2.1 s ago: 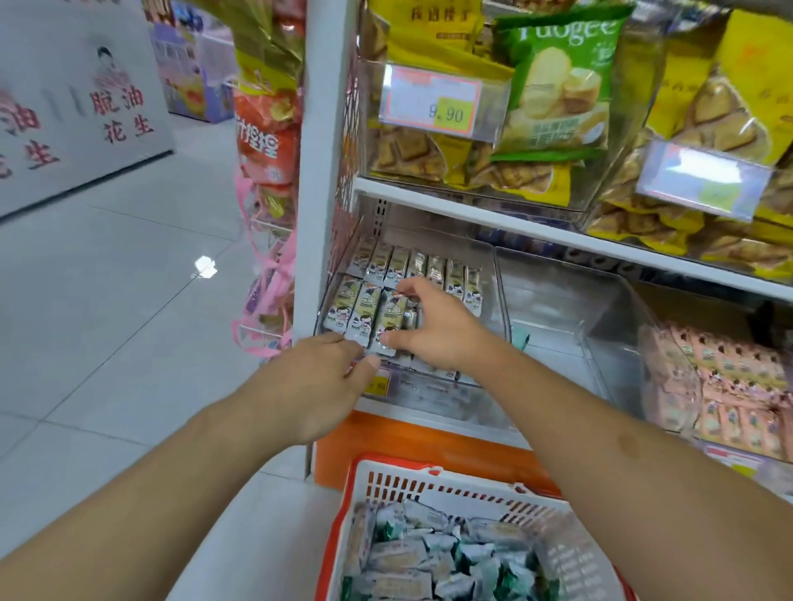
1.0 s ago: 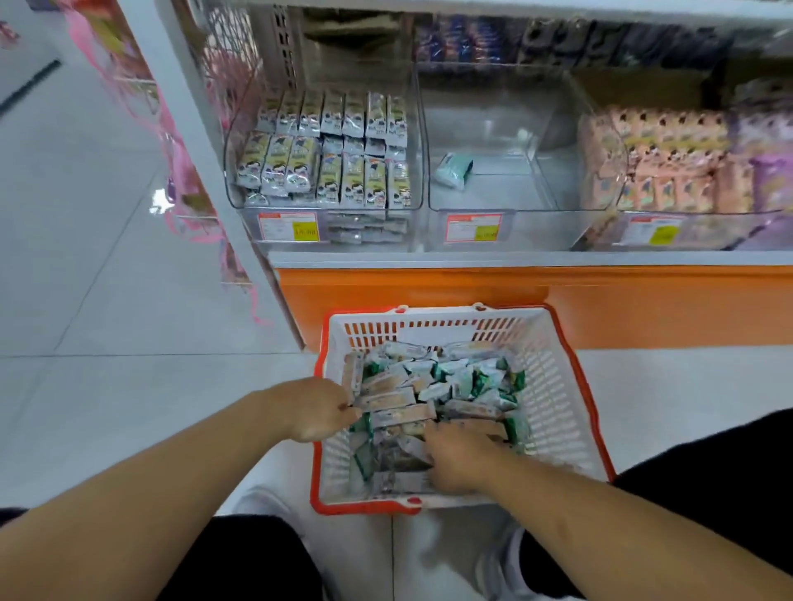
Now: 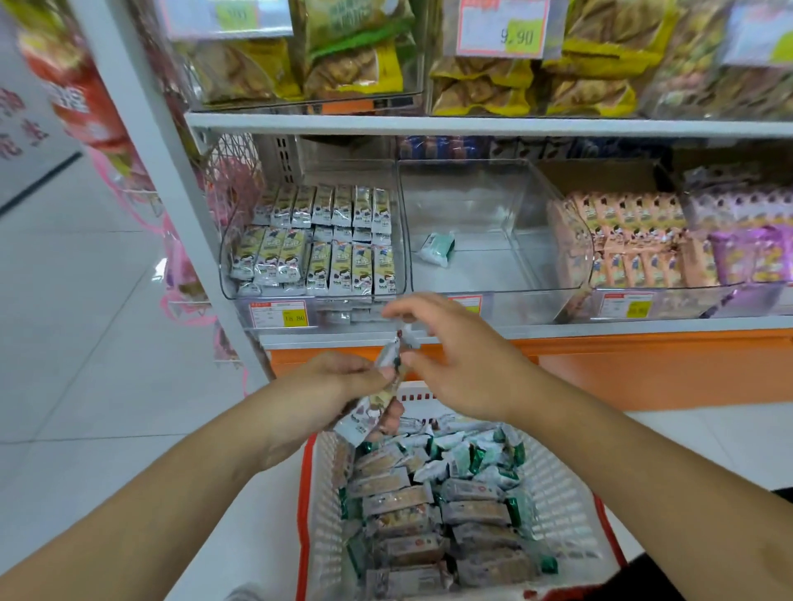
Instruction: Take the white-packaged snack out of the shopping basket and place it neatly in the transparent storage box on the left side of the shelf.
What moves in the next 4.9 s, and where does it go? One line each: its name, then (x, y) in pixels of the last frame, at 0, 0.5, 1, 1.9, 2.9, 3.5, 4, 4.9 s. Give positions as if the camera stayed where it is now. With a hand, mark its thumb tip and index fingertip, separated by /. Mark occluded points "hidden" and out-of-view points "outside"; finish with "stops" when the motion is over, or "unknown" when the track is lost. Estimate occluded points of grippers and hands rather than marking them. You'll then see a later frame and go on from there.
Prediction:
white cartoon snack bar: (374, 397) (374, 357) (345, 285) (315, 255) stops
white cartoon snack bar: hidden hidden hidden hidden (398, 519) (392, 372) (380, 303) (339, 257)
left hand: (397, 372)/(402, 389) (372, 338)/(393, 354) (298, 289)/(297, 275) (303, 299)/(309, 314) (385, 493)/(379, 481) (396, 367)/(386, 360) (334, 300)/(333, 283) (307, 305)/(301, 276)
right hand: (406, 355)/(384, 316) (367, 391)/(370, 315) (339, 306)/(350, 247) (345, 299)/(337, 281) (415, 517)/(406, 500) (393, 379)/(395, 332) (366, 325)/(375, 271) (332, 265)/(334, 225)

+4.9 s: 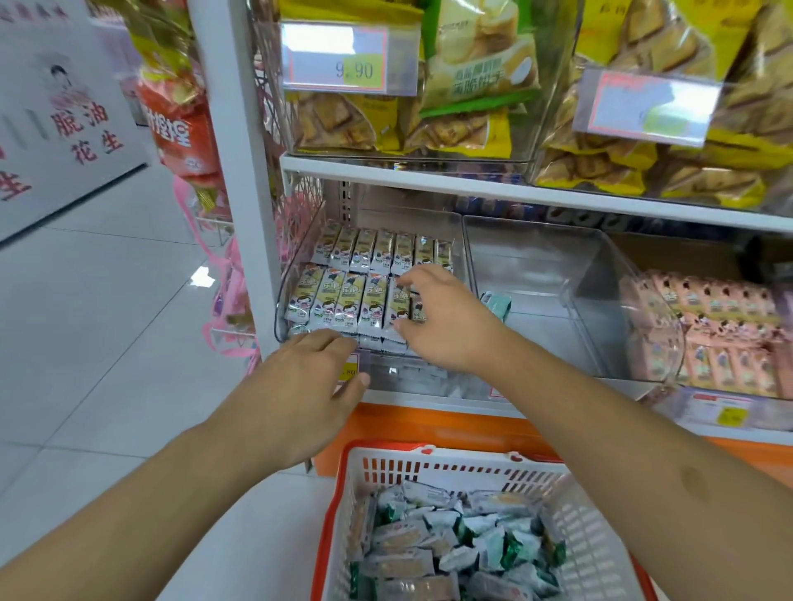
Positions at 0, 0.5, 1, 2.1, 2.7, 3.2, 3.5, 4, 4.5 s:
white cartoon snack bar: hidden hidden hidden (442, 347) (417, 314) stops
left hand: (369, 367)/(363, 331) (394, 548)/(368, 554) (391, 587)/outside (437, 349)/(434, 352) (372, 355)/(359, 338) (418, 447)/(424, 426) (394, 575)/(375, 574) (390, 585)/(351, 592) (510, 553)/(491, 508)
right hand: (394, 321)/(399, 278) (490, 554)/(477, 543) outside (433, 384)/(436, 305) (412, 323)/(412, 276) (477, 362)/(466, 359) (496, 591)/(487, 587) outside (489, 519)/(499, 531)

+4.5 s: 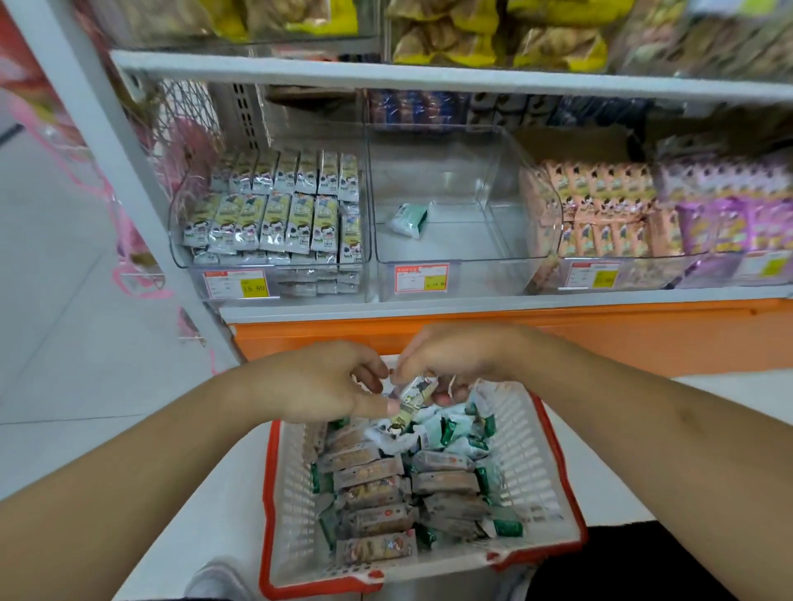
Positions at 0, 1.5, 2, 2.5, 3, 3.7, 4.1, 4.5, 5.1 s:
white cartoon snack bar: (410, 403) (341, 218) stops
white cartoon snack bar: hidden hidden hidden hidden (428, 481) (401, 379) (345, 277) (321, 280) (259, 172)
left hand: (403, 401)/(395, 376) (282, 249)/(279, 244) (282, 248)/(278, 240) (325, 342)/(326, 341) (321, 431)/(296, 452) (352, 383)/(338, 405) (340, 283)/(339, 289) (312, 275)/(315, 272) (213, 234)/(220, 254)
right hand: (394, 385)/(407, 395) (323, 229)/(327, 182) (329, 219)/(332, 157) (362, 296)/(357, 272) (449, 489)/(441, 467) (409, 391)/(395, 368) (329, 336)/(350, 277) (317, 317)/(300, 228) (239, 191)/(256, 145)

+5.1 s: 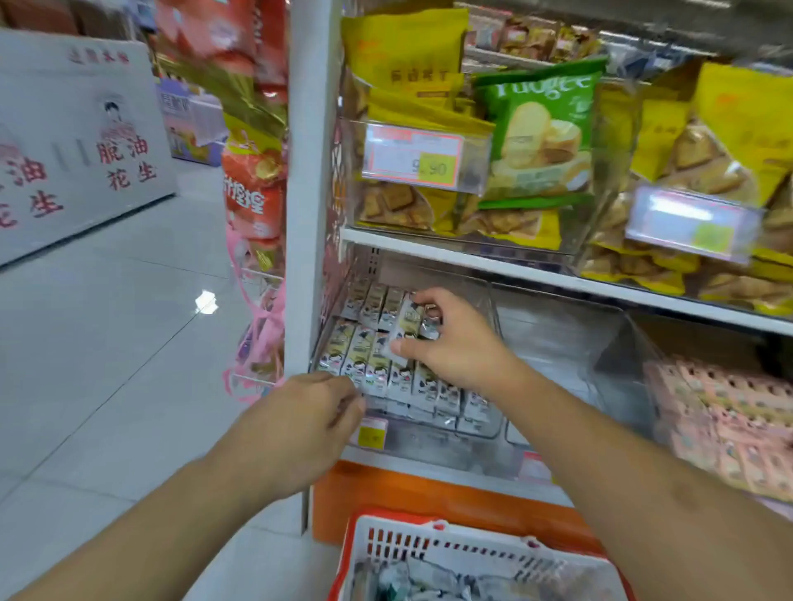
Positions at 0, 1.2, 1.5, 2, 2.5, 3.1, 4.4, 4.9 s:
white cartoon snack bar: (406, 327) (353, 287) stops
white cartoon snack bar: (517, 595) (517, 595) (517, 595) outside (494, 563) (507, 540) (377, 289) (375, 292)
left hand: (366, 393)/(358, 406) (407, 535)/(391, 544) outside outside (439, 545)/(436, 562) (512, 545)/(483, 509) (364, 374)/(348, 407) (382, 392)/(379, 403)
right hand: (387, 344)/(408, 301) (496, 532)/(471, 526) outside/(517, 579) outside/(518, 584) (500, 571)/(481, 546) (501, 581)/(497, 486) (366, 299)/(378, 259) (392, 330)/(403, 292)

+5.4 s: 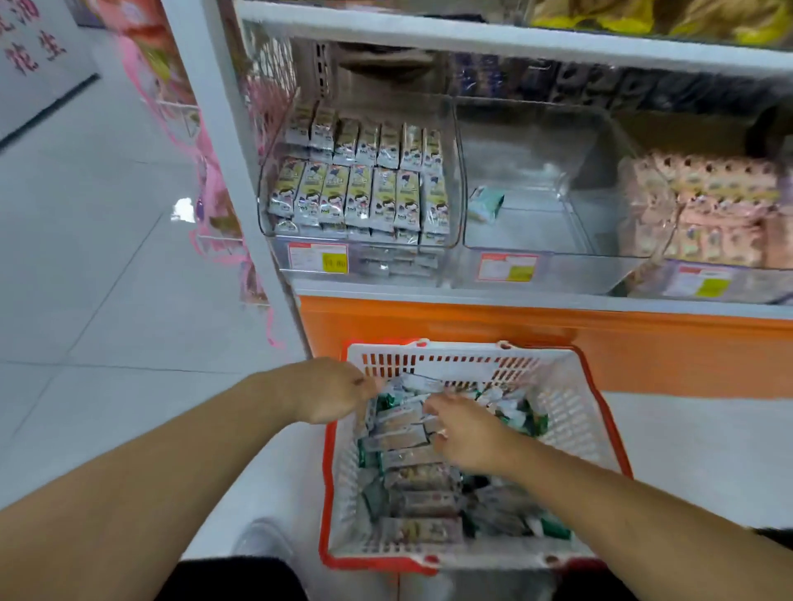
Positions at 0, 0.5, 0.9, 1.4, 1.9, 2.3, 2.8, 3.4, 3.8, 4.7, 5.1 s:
white cartoon snack bar: (411, 457) (413, 460) (424, 383) (471, 308) (445, 285) (381, 159) (346, 121) stops
white cartoon snack bar: (398, 416) (398, 416) (398, 416) (398, 416) (398, 416) (398, 416) (398, 416) (398, 416) (398, 416) (423, 388) (434, 343)
left hand: (385, 380)/(362, 398) (385, 407)/(354, 434) (399, 347)/(385, 370) (465, 291)/(470, 299) (446, 267)/(433, 269) (323, 203)/(325, 225) (320, 204)/(315, 234) (344, 221)/(342, 237) (388, 384)/(370, 397) (395, 349)/(396, 361) (452, 326)/(441, 334)
right hand: (435, 436)/(428, 419) (447, 460)/(433, 449) (446, 387)/(437, 365) (489, 309)/(450, 261) (442, 319)/(448, 249) (369, 169)/(385, 124) (339, 125)/(350, 103) (396, 194)/(392, 173) (439, 418)/(428, 399) (460, 369)/(440, 365) (483, 309)/(450, 287)

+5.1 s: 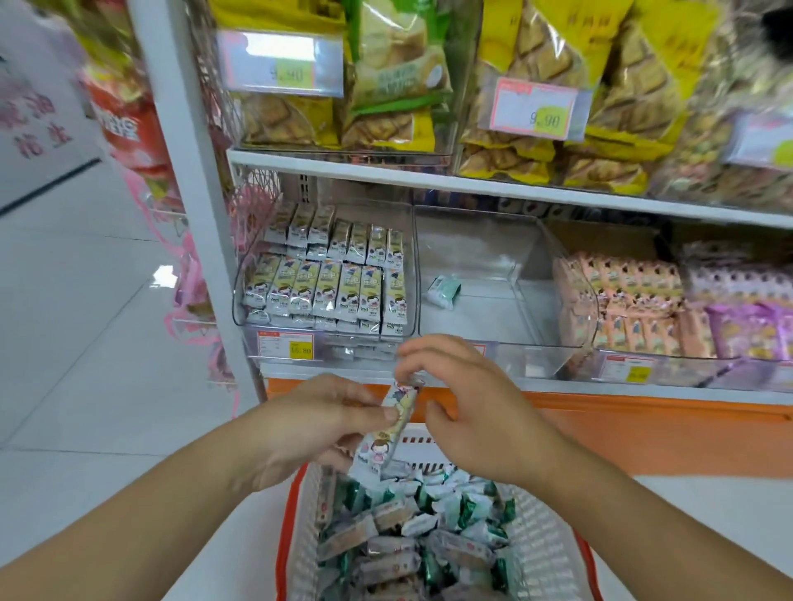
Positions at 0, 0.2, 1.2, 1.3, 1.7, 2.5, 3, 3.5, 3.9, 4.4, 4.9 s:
white cartoon snack bar: (385, 431) (380, 395) (338, 226) stops
white cartoon snack bar: (347, 538) (347, 538) hidden hidden hidden (344, 538) (363, 527) (388, 399) (379, 370) (376, 311) (362, 230)
left hand: (401, 416)/(393, 423) (395, 372)/(377, 382) (284, 299)/(279, 327) (285, 297)/(283, 321) (291, 302)/(297, 316) (323, 504)/(318, 493) (334, 488)/(333, 485) (408, 418)/(401, 403) (397, 375)/(399, 364) (332, 316)/(338, 320) (299, 307)/(303, 326)
right hand: (430, 399)/(399, 379) (376, 425)/(380, 351) (333, 237)/(343, 203) (333, 236)/(340, 205) (333, 233)/(344, 201) (367, 542)/(358, 508) (373, 517)/(377, 515) (426, 357)/(427, 353) (378, 408)/(387, 319) (371, 340)/(384, 267) (354, 242)/(368, 197)

